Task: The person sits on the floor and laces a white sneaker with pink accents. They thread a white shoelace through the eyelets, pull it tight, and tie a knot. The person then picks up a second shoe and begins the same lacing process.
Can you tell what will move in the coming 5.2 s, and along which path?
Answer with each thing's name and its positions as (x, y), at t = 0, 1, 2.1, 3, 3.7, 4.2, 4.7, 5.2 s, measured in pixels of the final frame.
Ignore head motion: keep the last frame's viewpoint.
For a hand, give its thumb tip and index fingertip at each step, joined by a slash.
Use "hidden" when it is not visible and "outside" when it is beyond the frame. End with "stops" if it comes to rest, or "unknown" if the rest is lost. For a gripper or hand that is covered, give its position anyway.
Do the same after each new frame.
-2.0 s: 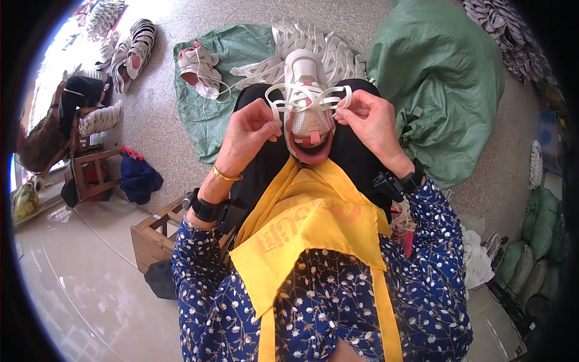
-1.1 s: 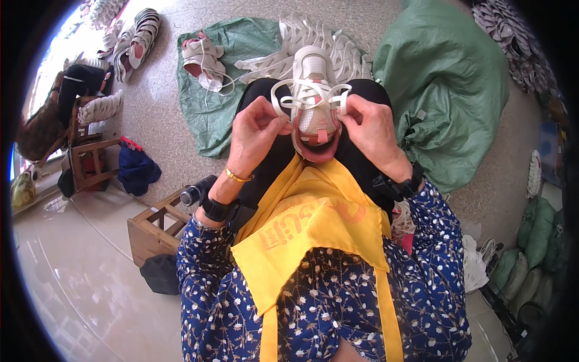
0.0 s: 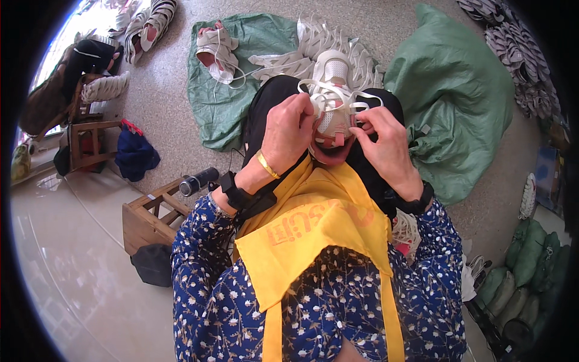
white sneaker upper with pink accents: (332, 109) (332, 108) (329, 101) (333, 106) (333, 106) (325, 107) (294, 80) (313, 80)
white shoelace: (337, 94) (335, 94) (329, 91) (335, 108) (335, 103) (320, 84) (258, 73) (275, 72)
white sneaker upper with pink accents: hidden hidden hidden hidden hidden (341, 66) (335, 98) (344, 96)
left hand: (311, 114)/(307, 112) (315, 112)/(307, 112) (311, 116)/(306, 113) (313, 116)/(307, 113) (320, 147)/(315, 140) (312, 153)/(326, 139) (285, 128)/(275, 100) (300, 123)/(290, 93)
right hand: (357, 129)/(361, 118) (358, 128)/(357, 120) (321, 122)/(325, 116) (337, 179)/(343, 176) (355, 128)/(360, 125) (361, 121)/(364, 121) (343, 142)/(343, 132) (340, 136)/(339, 126)

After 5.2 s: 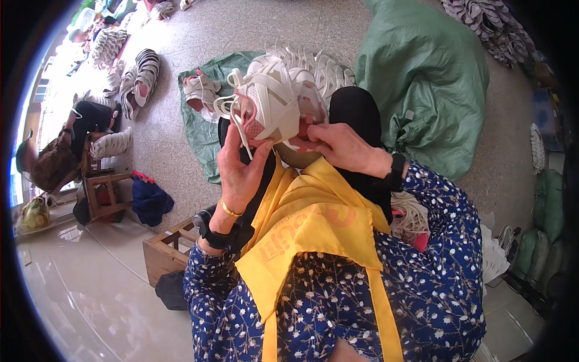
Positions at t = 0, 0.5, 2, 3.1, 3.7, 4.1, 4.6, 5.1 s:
white sneaker upper with pink accents: (268, 101) (239, 94) hidden hidden hidden hidden hidden hidden
white shoelace: (234, 105) (207, 99) hidden hidden hidden hidden hidden hidden
white sneaker upper with pink accents: (308, 107) (362, 94) (300, 112) (300, 108) (297, 122) stops
left hand: (267, 141)/(252, 119) (240, 122)/(224, 101) (281, 146)/(274, 136) (304, 148)/(306, 131) (286, 141)/(288, 139) (283, 140)/(288, 137) (278, 144)/(279, 138) (279, 143)/(279, 138)
right hand: (315, 144)/(312, 136) (416, 66)/(404, 73) (322, 158)/(323, 142) (304, 168)/(308, 159) (360, 154)/(353, 147) (406, 189)/(406, 188) (386, 193)/(387, 194) (393, 197)/(392, 199)

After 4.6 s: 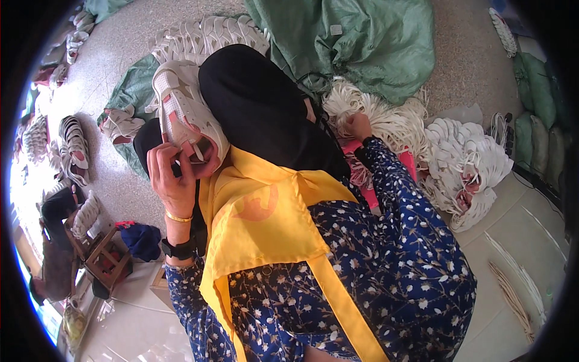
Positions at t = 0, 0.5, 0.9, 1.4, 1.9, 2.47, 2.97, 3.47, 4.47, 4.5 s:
white shoelace: hidden hidden hidden hidden (378, 85) (218, 118) (211, 99) (213, 123) (189, 125) (189, 125)
left hand: (182, 153)/(176, 150) (183, 151)/(176, 150) (183, 149)/(177, 147) (181, 149)/(177, 149) (182, 150)/(178, 148) (175, 148)/(169, 134) (140, 156)/(159, 163) (184, 143)/(192, 147) (178, 134)/(167, 135) (179, 135)/(169, 135)
right hand: (345, 122)/(348, 122) (354, 123)/(355, 126) (367, 120)/(368, 121) (371, 115)/(371, 116) (380, 78)/(379, 83) (228, 113)/(227, 109) (301, 42)/(300, 45) (233, 107)/(221, 92) (197, 121)/(198, 112) (198, 121)/(199, 113)

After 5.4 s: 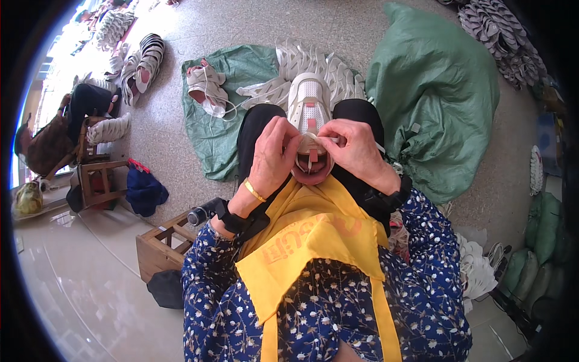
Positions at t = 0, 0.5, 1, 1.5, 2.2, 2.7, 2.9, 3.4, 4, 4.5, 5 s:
white sneaker upper with pink accents: (310, 127) (312, 130) (312, 136) (313, 140) stops
white shoelace: (316, 138) (317, 135) (324, 116) (324, 114) (323, 117) (321, 118) stops
left hand: (296, 138)/(293, 135) (308, 141)/(303, 135) (308, 114)/(298, 108) (312, 115)/(301, 110) (312, 117)/(296, 115) (315, 118)/(296, 115) (315, 119)/(296, 116) (316, 118)/(297, 116) (314, 119)/(297, 117) (309, 118)/(296, 115) (306, 121)/(296, 118)
right hand: (322, 137)/(324, 132) (318, 138)/(316, 139) (330, 118)/(332, 120) (331, 117)/(333, 117) (331, 114)/(332, 115) (330, 112)/(330, 114) (329, 111)/(329, 113) (329, 111)/(327, 112) (325, 113)/(329, 111) (324, 116)/(327, 114) (324, 114)/(323, 109)

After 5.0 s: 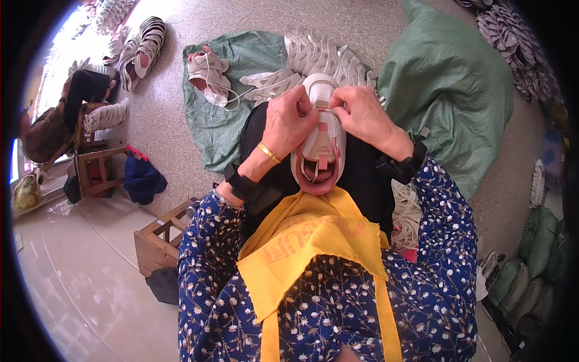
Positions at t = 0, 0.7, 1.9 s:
left hand: (314, 110)/(304, 106) (309, 106)/(306, 103) (274, 101)/(272, 101)
right hand: (332, 104)/(331, 99) (324, 111)/(326, 104) (340, 121)/(341, 108)

